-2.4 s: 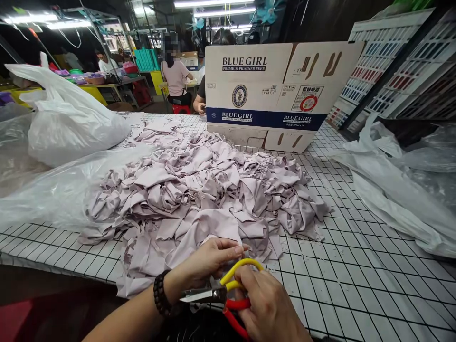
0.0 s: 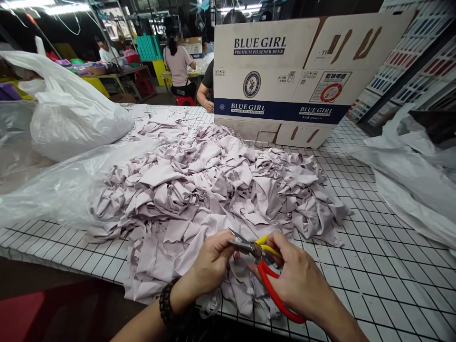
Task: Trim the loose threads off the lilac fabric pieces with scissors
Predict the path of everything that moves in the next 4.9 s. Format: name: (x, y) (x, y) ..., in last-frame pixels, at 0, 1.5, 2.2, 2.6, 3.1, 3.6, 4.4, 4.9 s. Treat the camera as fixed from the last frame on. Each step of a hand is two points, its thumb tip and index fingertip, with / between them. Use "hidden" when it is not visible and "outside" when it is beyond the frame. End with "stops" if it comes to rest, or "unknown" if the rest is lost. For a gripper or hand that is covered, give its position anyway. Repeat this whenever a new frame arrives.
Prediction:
scissors with red and yellow handles: (264, 258) (272, 256) (347, 229) (294, 274) (277, 250) (278, 257) (301, 252) (351, 261)
lilac fabric piece: (241, 276) (247, 279) (244, 240) (238, 245) (231, 246) (235, 247) (241, 245) (269, 252)
left hand: (239, 241)/(240, 261) (248, 244)/(263, 244) (208, 267)/(207, 254) (202, 279)/(205, 269) (216, 198)/(222, 199) (219, 198)/(220, 195) (214, 205)/(219, 202) (224, 212)/(219, 206)
right hand: (254, 262)/(271, 257) (251, 261)/(260, 244) (317, 229)/(326, 229) (272, 268)/(287, 261) (257, 249)/(272, 244) (262, 250)/(278, 250) (281, 243)/(297, 241) (324, 251)/(346, 247)

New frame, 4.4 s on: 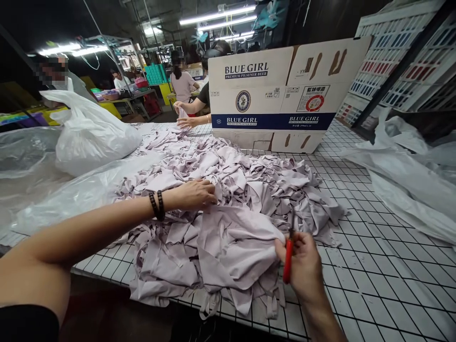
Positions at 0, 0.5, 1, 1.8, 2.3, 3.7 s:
scissors with red and yellow handles: (289, 247) (335, 253) (332, 256) (327, 263) (318, 288) (303, 286)
lilac fabric piece: (235, 242) (261, 248) (285, 250) (282, 264) (275, 266) (271, 274)
left hand: (211, 207)/(215, 205) (220, 213)/(215, 208) (250, 260)/(228, 270) (284, 256)/(286, 273) (280, 246)/(277, 264) (276, 249)/(271, 272)
right hand: (271, 238)/(287, 237) (309, 244)/(332, 241) unknown

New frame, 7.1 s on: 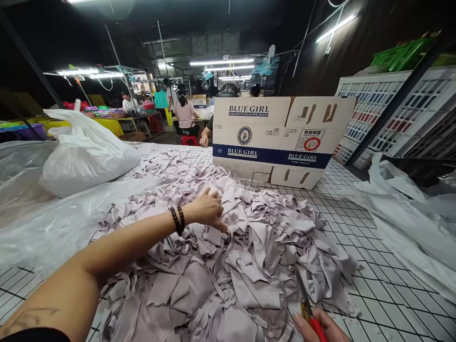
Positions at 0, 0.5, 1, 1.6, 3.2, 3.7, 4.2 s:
scissors with red and yellow handles: hidden hidden (322, 331) (346, 293) hidden hidden outside
lilac fabric piece: hidden hidden (241, 209) outside hidden hidden outside
left hand: (229, 231)/(217, 220) (237, 218)/(231, 201) (252, 209)/(245, 207) (244, 280)/(233, 266) unknown

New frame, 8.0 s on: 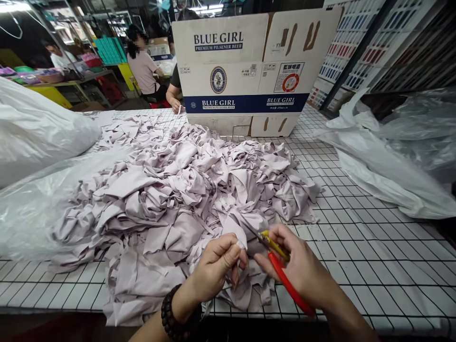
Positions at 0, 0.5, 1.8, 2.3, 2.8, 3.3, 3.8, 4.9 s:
scissors with red and yellow handles: (272, 255) (273, 266) (273, 273) (303, 254) (257, 220) (279, 219) (287, 239) (283, 214)
lilac fabric piece: (244, 261) (247, 262) (249, 261) (248, 259) (241, 256) (234, 258) (237, 263) (253, 241)
left hand: (240, 246)/(242, 266) (243, 250)/(248, 268) (242, 250)/(247, 275) (242, 248)/(243, 271) (219, 259)/(213, 285) (198, 228)/(197, 236) (248, 218)/(253, 221) (280, 283)/(278, 285)
right hand: (257, 259)/(275, 251) (266, 267)/(283, 268) (267, 273)/(288, 277) (279, 253)/(294, 259) (247, 221)/(261, 215) (261, 221)/(274, 213) (265, 232)/(275, 222) (272, 231)/(276, 221)

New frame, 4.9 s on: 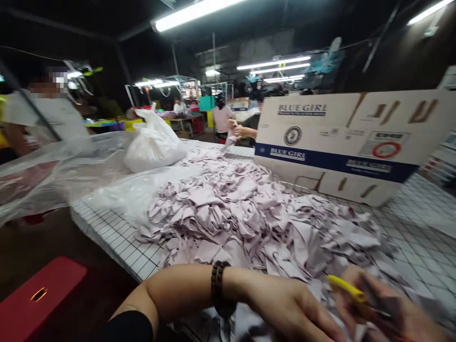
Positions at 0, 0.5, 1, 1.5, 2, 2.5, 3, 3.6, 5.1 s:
scissors with red and yellow handles: (363, 299) (346, 293) (332, 288) (347, 340) (322, 335) (325, 341) (324, 341) outside hidden
lilac fabric piece: (313, 309) (297, 305) (280, 302) (288, 323) (285, 331) (286, 334) (287, 334) (288, 334) (226, 199)
left hand: outside (300, 256)/(299, 266) (270, 244)/(282, 266) (288, 280)/(292, 302) (287, 289)/(292, 315) (291, 292)/(290, 319) (292, 292)/(291, 320) (293, 294)/(295, 326) (222, 162)/(229, 165)

